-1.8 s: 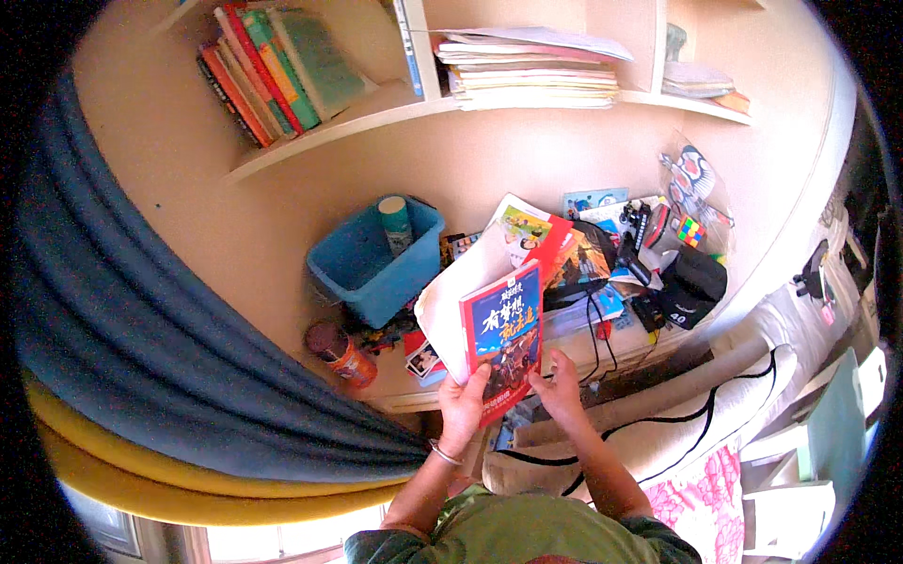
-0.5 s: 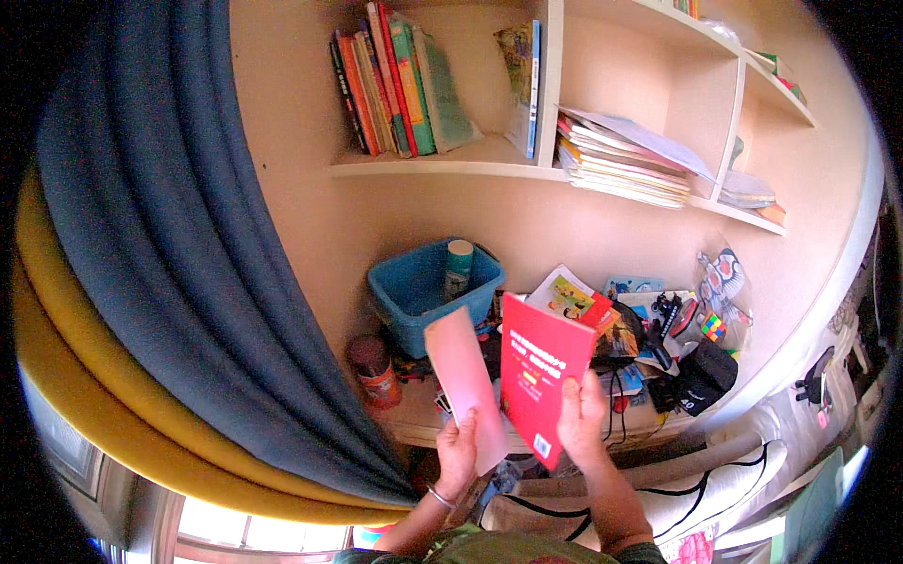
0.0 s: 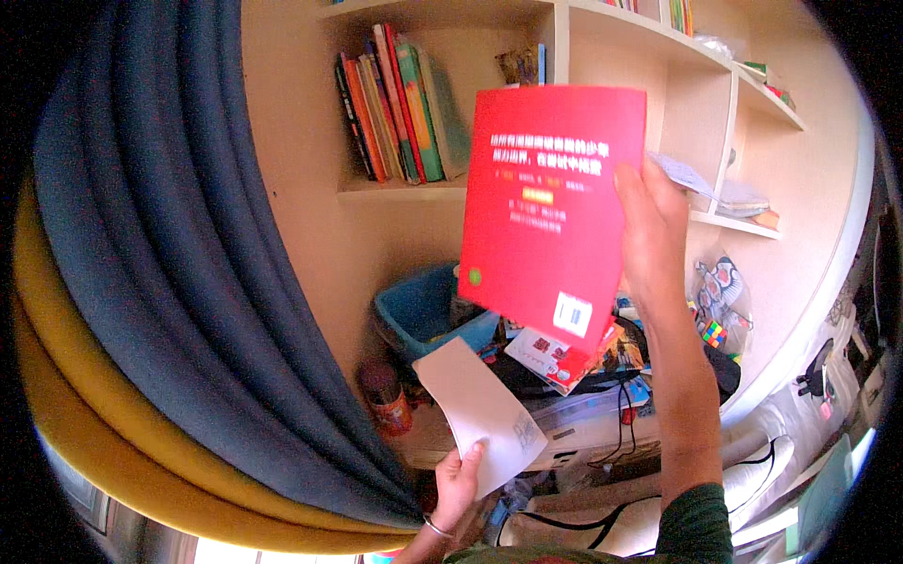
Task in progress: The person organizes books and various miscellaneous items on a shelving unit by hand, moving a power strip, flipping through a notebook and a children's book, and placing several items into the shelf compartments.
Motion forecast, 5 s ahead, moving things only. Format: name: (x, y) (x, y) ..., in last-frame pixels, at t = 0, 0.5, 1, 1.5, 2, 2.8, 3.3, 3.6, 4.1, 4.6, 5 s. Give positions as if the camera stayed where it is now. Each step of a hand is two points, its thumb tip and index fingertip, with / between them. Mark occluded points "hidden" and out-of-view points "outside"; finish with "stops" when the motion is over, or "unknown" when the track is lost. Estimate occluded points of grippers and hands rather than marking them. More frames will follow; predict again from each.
red paperback book with blue cover picture: (550, 211) (512, 98) (481, 78) (442, 88) (439, 96) (425, 134) (445, 134) stops
white sheet of paper: (483, 413) (489, 426) (491, 421) (497, 425) (525, 421) (529, 445) (526, 435) (532, 446) (571, 463) (614, 496) (622, 519)
left hand: (478, 447)/(484, 442) (483, 455)/(488, 452) (485, 449)/(493, 447) (492, 451)/(497, 450) (512, 462)/(514, 461) (521, 469)/(524, 472) (516, 462)/(521, 455) (524, 464)/(531, 459) (546, 467)/(551, 461) (586, 501)/(586, 498) (587, 519)/(580, 523)
right hand: (625, 169)/(611, 167) (548, 46)/(548, 55) (485, 79)/(495, 80) (452, 117)/(457, 117) (436, 125)/(444, 122) (402, 148)/(429, 136) (503, 336)/(505, 316) (550, 422)/(551, 419) (607, 461)/(600, 449) (653, 490)/(647, 485) (662, 512)/(662, 510)

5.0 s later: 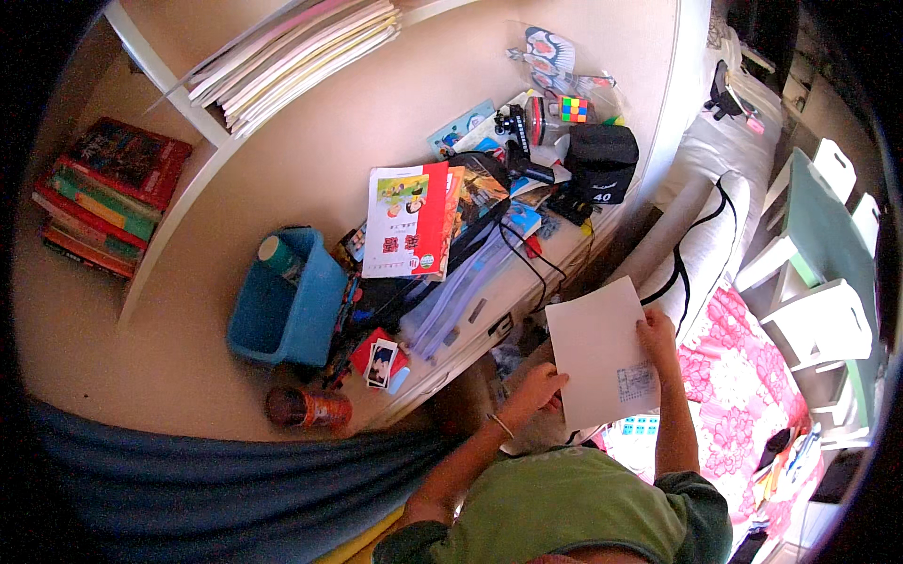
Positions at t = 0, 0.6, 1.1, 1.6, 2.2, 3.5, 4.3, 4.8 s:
white sheet of paper: (604, 352) (623, 343) (624, 346) (617, 344) (624, 319) stops
red and white English textbook: (406, 221) (407, 219) (405, 220) (417, 238) (416, 249) (425, 264) (445, 273) (439, 242)
orange textbook: (454, 209) (457, 205) (452, 208) (471, 219) (470, 212) (415, 212) (427, 214) (427, 214)
left hand: (566, 374)/(564, 380) (418, 273)/(427, 275) (411, 256)/(420, 256) (444, 276)/(447, 274) (442, 295)/(449, 292) (424, 311)/(427, 305) (402, 300)/(410, 287) (393, 243)/(395, 230)
right hand: (644, 321)/(642, 318) (668, 317)/(667, 312) (671, 314)/(672, 308) (621, 300)/(623, 284) (461, 247)/(468, 240) (461, 272)/(461, 275) (536, 273)/(520, 261) (472, 295)/(468, 285)

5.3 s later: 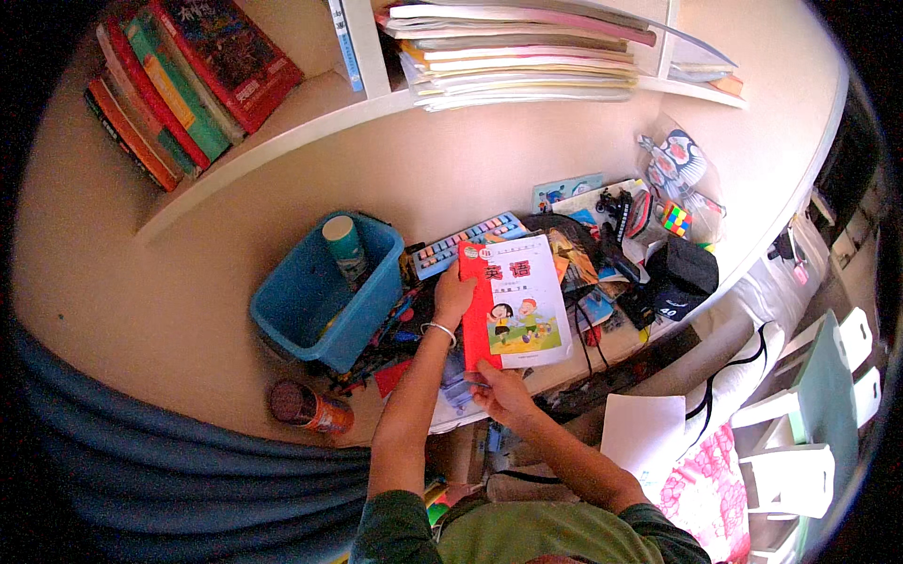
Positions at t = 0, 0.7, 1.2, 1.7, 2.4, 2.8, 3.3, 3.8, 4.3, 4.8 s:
red and white English textbook: (514, 303) (511, 301) (507, 308) (502, 302) (416, 342) (251, 260) (163, 90) (182, 75) (204, 60) (196, 65)
orange textbook: hidden hidden hidden hidden (304, 254) (86, 173) (197, 257) (206, 196) (230, 162) hidden
left hand: (473, 278)/(463, 259) (478, 271)/(467, 261) (473, 271)/(465, 265) (480, 261)/(479, 265) (361, 372)/(341, 336) (154, 333)/(128, 285) unknown
right hand: (480, 363)/(475, 366) (563, 342)/(565, 340) (527, 346)/(531, 340) (525, 352)/(527, 337) (526, 354)/(516, 333) (459, 255)/(432, 241) (349, 86)/(326, 95) (311, 84)/(329, 63) (283, 124)/(299, 73) (269, 143)/(286, 119)

